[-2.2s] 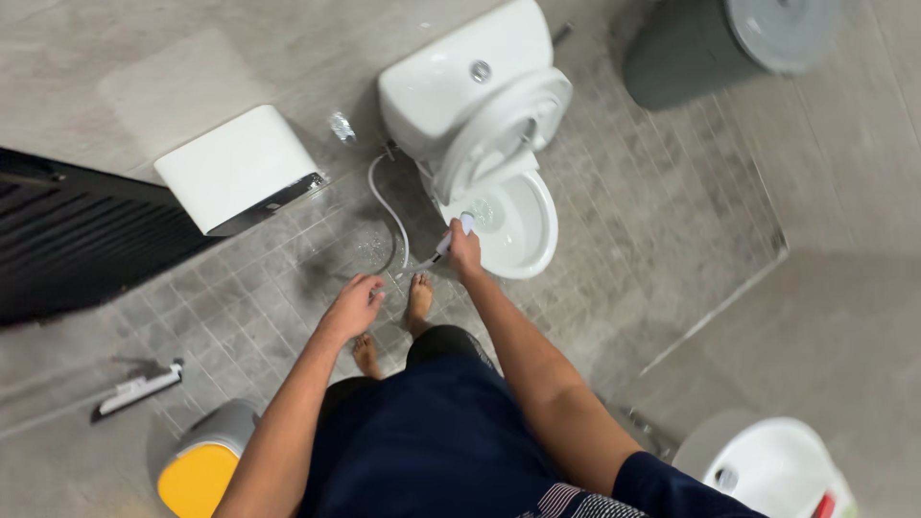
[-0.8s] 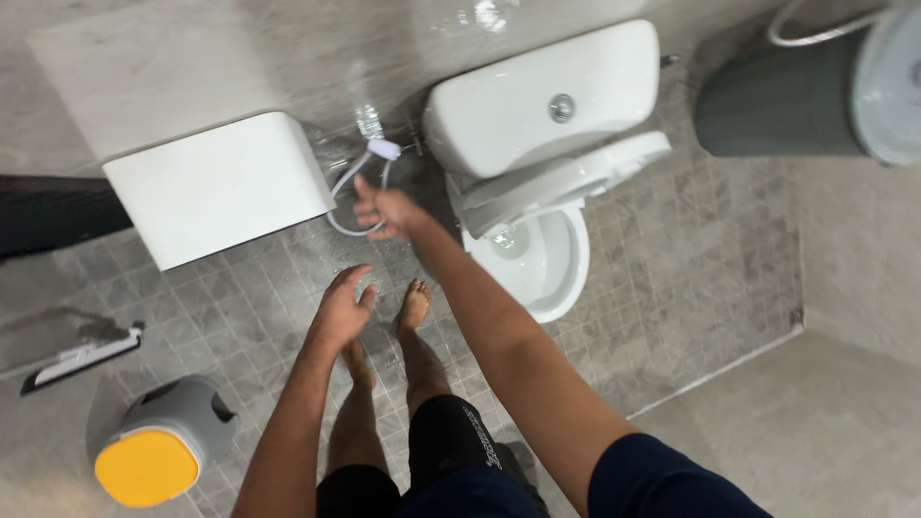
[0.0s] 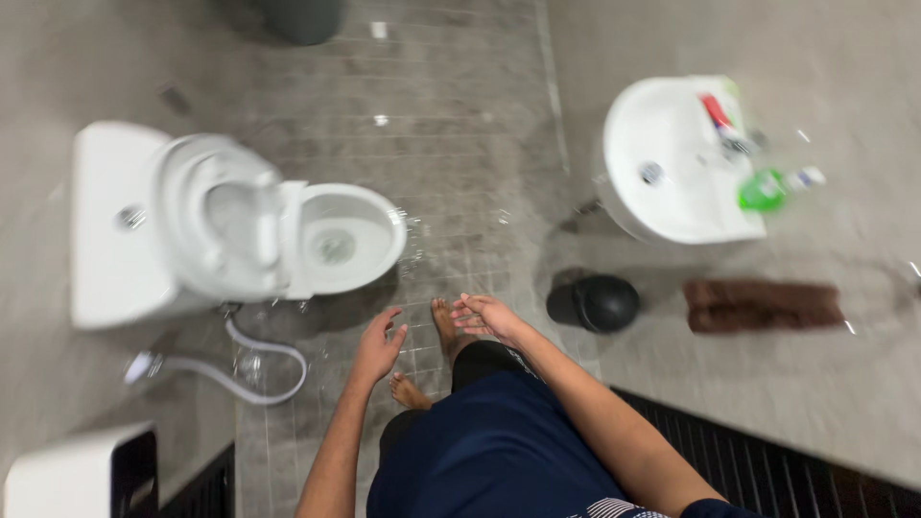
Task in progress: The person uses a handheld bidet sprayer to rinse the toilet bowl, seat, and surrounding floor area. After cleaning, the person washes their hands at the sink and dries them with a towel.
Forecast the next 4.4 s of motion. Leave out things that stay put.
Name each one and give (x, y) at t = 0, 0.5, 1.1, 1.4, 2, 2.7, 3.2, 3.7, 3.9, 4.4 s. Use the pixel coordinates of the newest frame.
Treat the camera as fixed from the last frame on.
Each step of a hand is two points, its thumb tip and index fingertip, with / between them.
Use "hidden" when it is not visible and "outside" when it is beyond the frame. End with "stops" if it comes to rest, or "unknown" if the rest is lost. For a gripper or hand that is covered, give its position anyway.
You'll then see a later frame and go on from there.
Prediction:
left hand: (405, 327)/(399, 308) (551, 233)/(550, 218) (642, 155)/(639, 153) (647, 152)/(645, 155) (644, 141)/(640, 154) (648, 175)/(643, 178) (653, 180)/(652, 182) (663, 203)/(650, 207) (684, 187)/(672, 201) (715, 138)/(713, 170)
right hand: (464, 296)/(454, 307) (663, 201)/(645, 195) (727, 177)/(716, 169) (672, 187)/(663, 182) (656, 158)/(651, 165) (648, 192)/(647, 188) (674, 171)/(666, 182) (809, 185)/(768, 182) (802, 186)/(769, 182) (795, 165)/(751, 149)

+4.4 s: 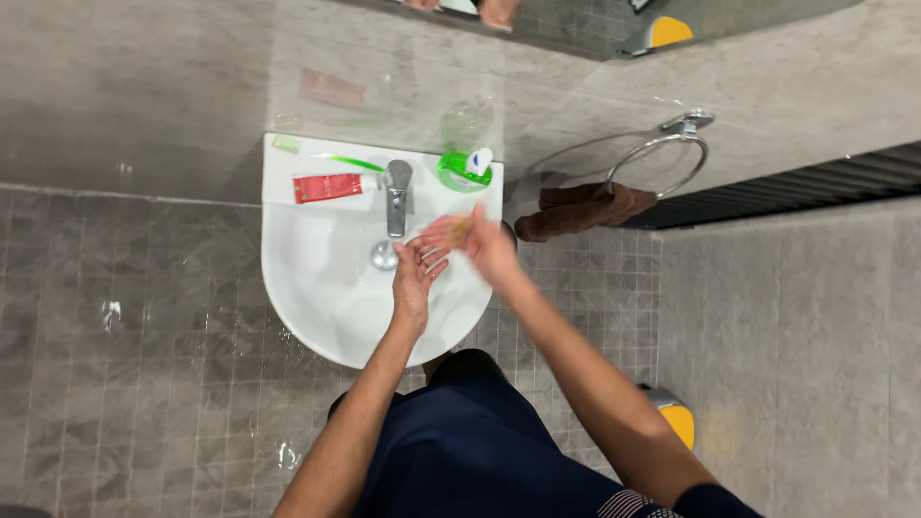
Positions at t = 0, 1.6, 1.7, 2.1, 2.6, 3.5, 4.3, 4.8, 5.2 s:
left hand: (393, 242)/(428, 235) (379, 298)/(367, 281) (380, 294)/(372, 278) (375, 293)/(374, 282) (385, 299)/(382, 291) (410, 338)/(408, 299) (408, 295)/(411, 259) (369, 282)/(352, 255) (379, 295)/(370, 271)
right hand: (482, 204)/(432, 224) (393, 303)/(374, 289) (391, 298)/(372, 284) (379, 350)/(380, 319) (387, 307)/(373, 322) (390, 345)/(394, 338) (416, 259)/(380, 268) (377, 282)/(361, 263) (384, 286)/(372, 265)

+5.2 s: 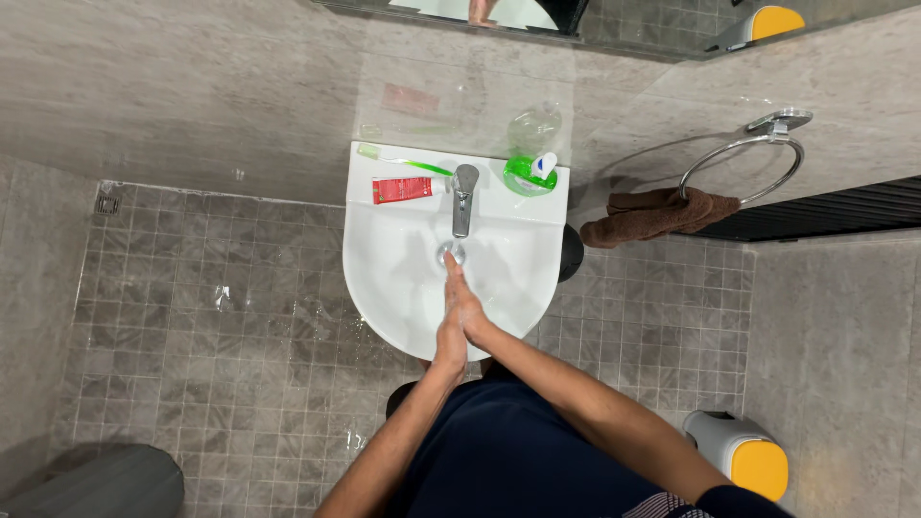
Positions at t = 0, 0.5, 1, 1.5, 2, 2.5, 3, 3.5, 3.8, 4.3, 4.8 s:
left hand: (445, 288)/(438, 266) (445, 290)/(436, 272) (433, 282)/(437, 276) (465, 303)/(456, 286) (470, 313)/(470, 292) (414, 277)/(438, 270) (388, 271)/(417, 270) (398, 252)/(430, 252) (436, 242)/(457, 244) (468, 238)/(468, 245) (384, 280)/(410, 278)
right hand: (450, 281)/(440, 261) (440, 295)/(436, 273) (437, 303)/(420, 291) (442, 297)/(439, 307) (439, 325)/(452, 325) (453, 273)/(450, 267) (434, 237)/(442, 250) (431, 228)/(430, 237) (456, 246)/(459, 258) (497, 261)/(499, 276) (431, 234)/(431, 243)

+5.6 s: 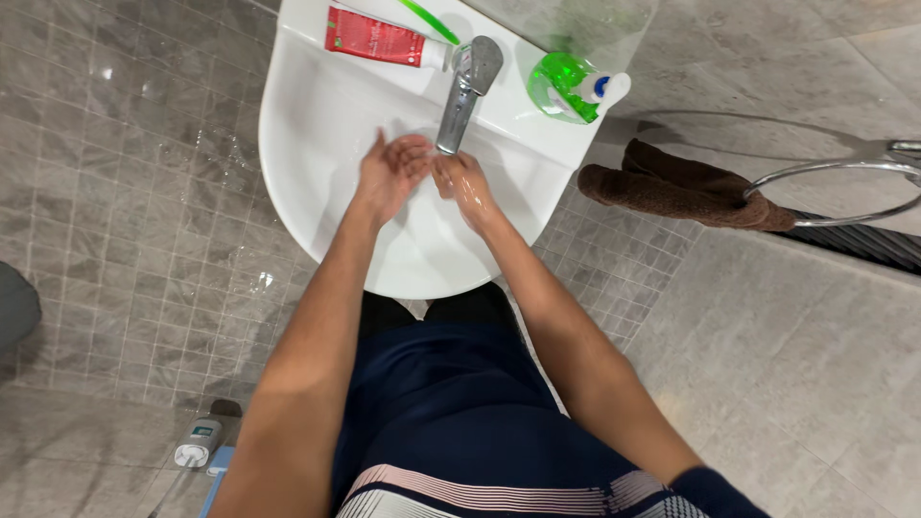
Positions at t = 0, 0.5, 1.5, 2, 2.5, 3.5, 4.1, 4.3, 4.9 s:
left hand: (388, 132)/(424, 142) (494, 152)/(495, 166) (421, 135)/(425, 134) (435, 125)/(438, 130) (424, 123)/(440, 130) (344, 151)/(369, 146) (412, 135)/(441, 140) (442, 137)/(456, 130) (336, 169)/(373, 191)
right hand: (438, 149)/(447, 176) (491, 204)/(483, 230) (436, 134)/(418, 140) (429, 125)/(429, 134) (426, 123)/(417, 141) (386, 128)/(374, 123) (429, 158)/(433, 179) (470, 180)/(465, 201) (394, 137)/(387, 129)

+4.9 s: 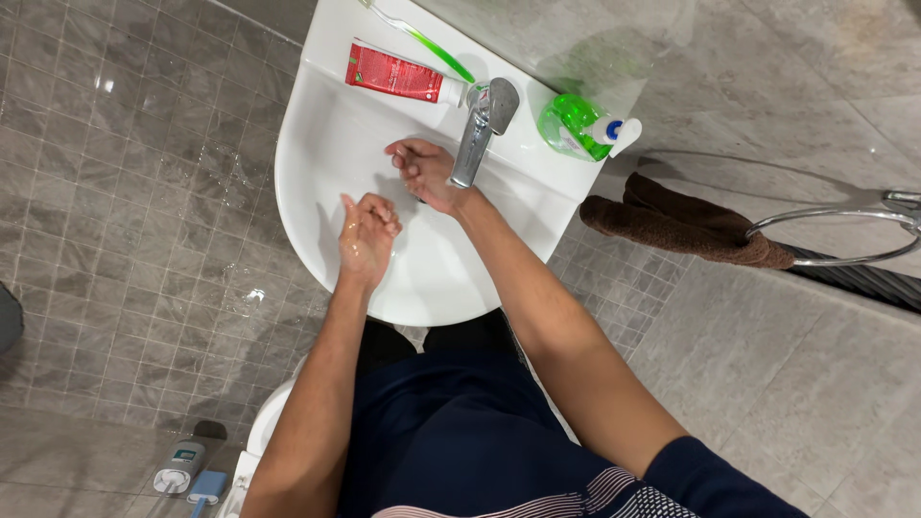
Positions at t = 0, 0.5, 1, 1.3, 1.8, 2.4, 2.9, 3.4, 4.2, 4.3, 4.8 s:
left hand: (343, 194)/(378, 216) (429, 143)/(429, 146) (473, 171)/(473, 169) (451, 195)/(444, 184) (442, 174)/(466, 176) (401, 208)/(416, 205) (399, 258)/(405, 240) (399, 265)/(409, 243) (488, 322)/(465, 276) (511, 352)/(487, 297) (440, 332)/(422, 307)
right hand: (401, 163)/(394, 156) (452, 174)/(428, 180) (466, 166)/(454, 164) (458, 165)/(443, 169) (457, 159)/(454, 186) (493, 142)/(494, 168) (443, 236)/(459, 244) (442, 268)/(452, 253) (500, 318)/(492, 276) (520, 354)/(505, 290) (491, 315)/(488, 281)

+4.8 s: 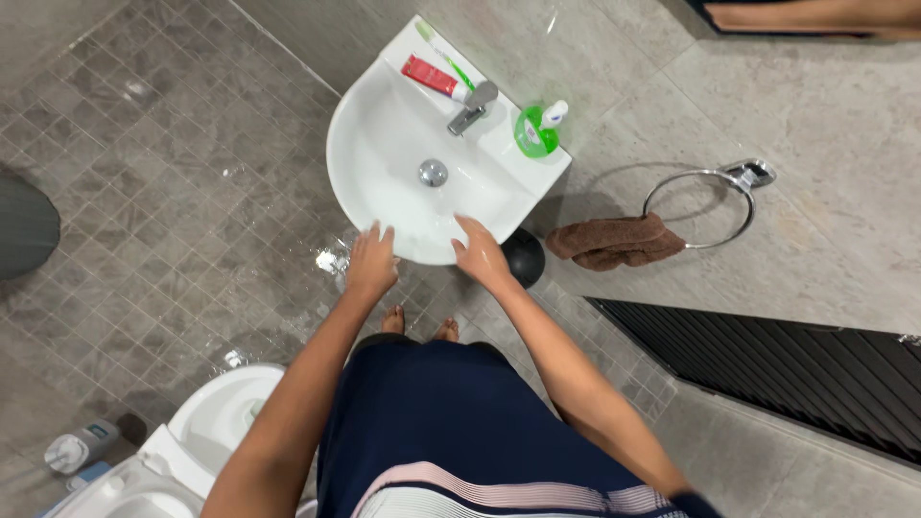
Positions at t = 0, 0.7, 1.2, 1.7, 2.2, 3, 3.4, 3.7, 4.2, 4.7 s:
brown hand towel: (616, 242) (616, 242) (612, 253) (618, 298) (635, 292) (616, 301) (622, 275) (628, 303) (600, 268) (611, 291)
left hand: (405, 254)/(397, 233) (477, 299)/(488, 232) (620, 283)/(598, 241) (652, 275)/(647, 275) (662, 286)/(605, 272) (631, 292)/(616, 288) (621, 294)/(603, 289) (594, 268)/(587, 272) (630, 293)/(627, 268) (613, 305)/(604, 282)
right hand: (449, 246)/(453, 221) (548, 293)/(557, 280) (626, 270)/(619, 265) (623, 270)/(600, 263) (627, 273)/(599, 260) (626, 292)/(609, 279) (642, 284)/(622, 279) (658, 299)/(631, 289) (604, 280)/(629, 251) (617, 287)/(598, 281)

